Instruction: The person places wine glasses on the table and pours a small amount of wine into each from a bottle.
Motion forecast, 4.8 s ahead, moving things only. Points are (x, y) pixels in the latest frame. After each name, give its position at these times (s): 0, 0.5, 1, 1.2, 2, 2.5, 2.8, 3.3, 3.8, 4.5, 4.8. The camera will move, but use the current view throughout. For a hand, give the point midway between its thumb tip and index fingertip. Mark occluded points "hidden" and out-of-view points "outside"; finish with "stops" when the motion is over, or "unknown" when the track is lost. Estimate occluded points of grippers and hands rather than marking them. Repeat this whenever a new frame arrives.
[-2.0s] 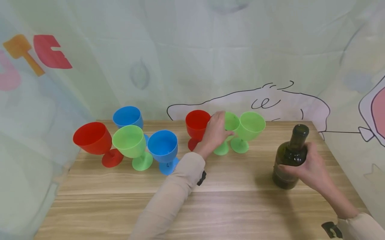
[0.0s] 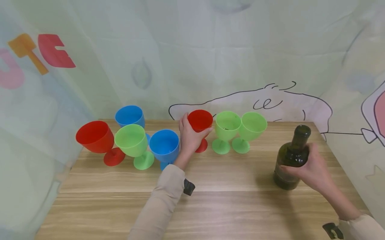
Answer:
red plastic goblet: (200, 127) (200, 127) (201, 129) (204, 134) (208, 156) (210, 159) (212, 159) (213, 160) (219, 165) (221, 168) (222, 168)
dark green wine bottle: (292, 159) (291, 160) (291, 160) (291, 160) (292, 160) (290, 160) (289, 160) (280, 161) (286, 166) (295, 161) (298, 159)
left hand: (192, 120) (192, 120) (193, 122) (196, 128) (202, 149) (203, 152) (205, 153) (208, 154) (214, 159) (216, 163) (217, 164)
right hand: (284, 157) (283, 157) (283, 157) (283, 157) (284, 157) (282, 157) (279, 159) (273, 164) (266, 167) (267, 162) (269, 157)

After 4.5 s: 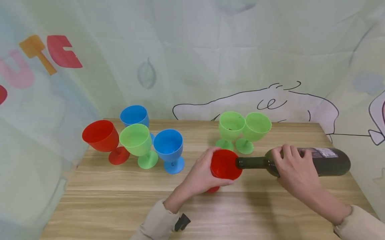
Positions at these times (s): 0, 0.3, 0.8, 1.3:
dark green wine bottle: (299, 162) (302, 159) (307, 155) (308, 154)
right hand: (271, 162) (273, 158) (274, 152) (275, 152)

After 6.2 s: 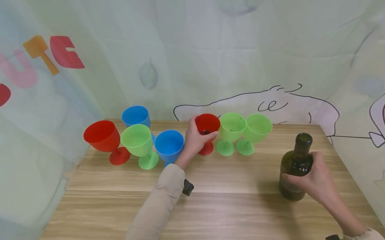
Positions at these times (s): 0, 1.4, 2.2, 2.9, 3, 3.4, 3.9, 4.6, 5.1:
blue plastic goblet: (170, 148) (170, 148) (170, 148) (171, 150) (171, 150) (170, 150) (171, 150) (182, 152) (188, 154)
left hand: (200, 123) (202, 126) (184, 141) (163, 140) (162, 141) (162, 142) (162, 142) (174, 145) (181, 146)

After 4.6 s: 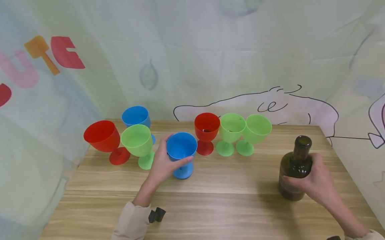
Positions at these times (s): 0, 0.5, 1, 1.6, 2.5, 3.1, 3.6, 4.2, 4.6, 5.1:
blue plastic goblet: (182, 153) (188, 154) (195, 157) (211, 163) (222, 171) (224, 172) stops
dark green wine bottle: (295, 170) (294, 170) (290, 169) (280, 168) (288, 171) (295, 166) (299, 164) (302, 160) (305, 156) (306, 155)
left hand: (174, 145) (180, 146) (188, 149) (205, 157) (216, 165) (218, 166) unknown
right hand: (286, 167) (286, 167) (281, 167) (272, 171) (267, 170) (270, 167) (271, 162) (273, 154) (273, 152) (274, 151)

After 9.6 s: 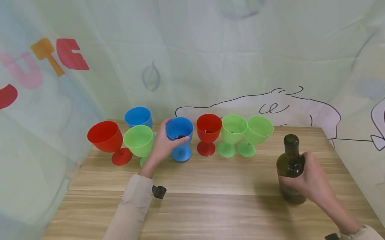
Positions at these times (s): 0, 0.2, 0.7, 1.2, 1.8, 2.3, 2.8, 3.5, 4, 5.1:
left hand: (172, 127) (172, 124) (174, 122) (175, 122) (169, 125) (156, 130) (137, 132) (133, 136) (132, 138) (137, 138)

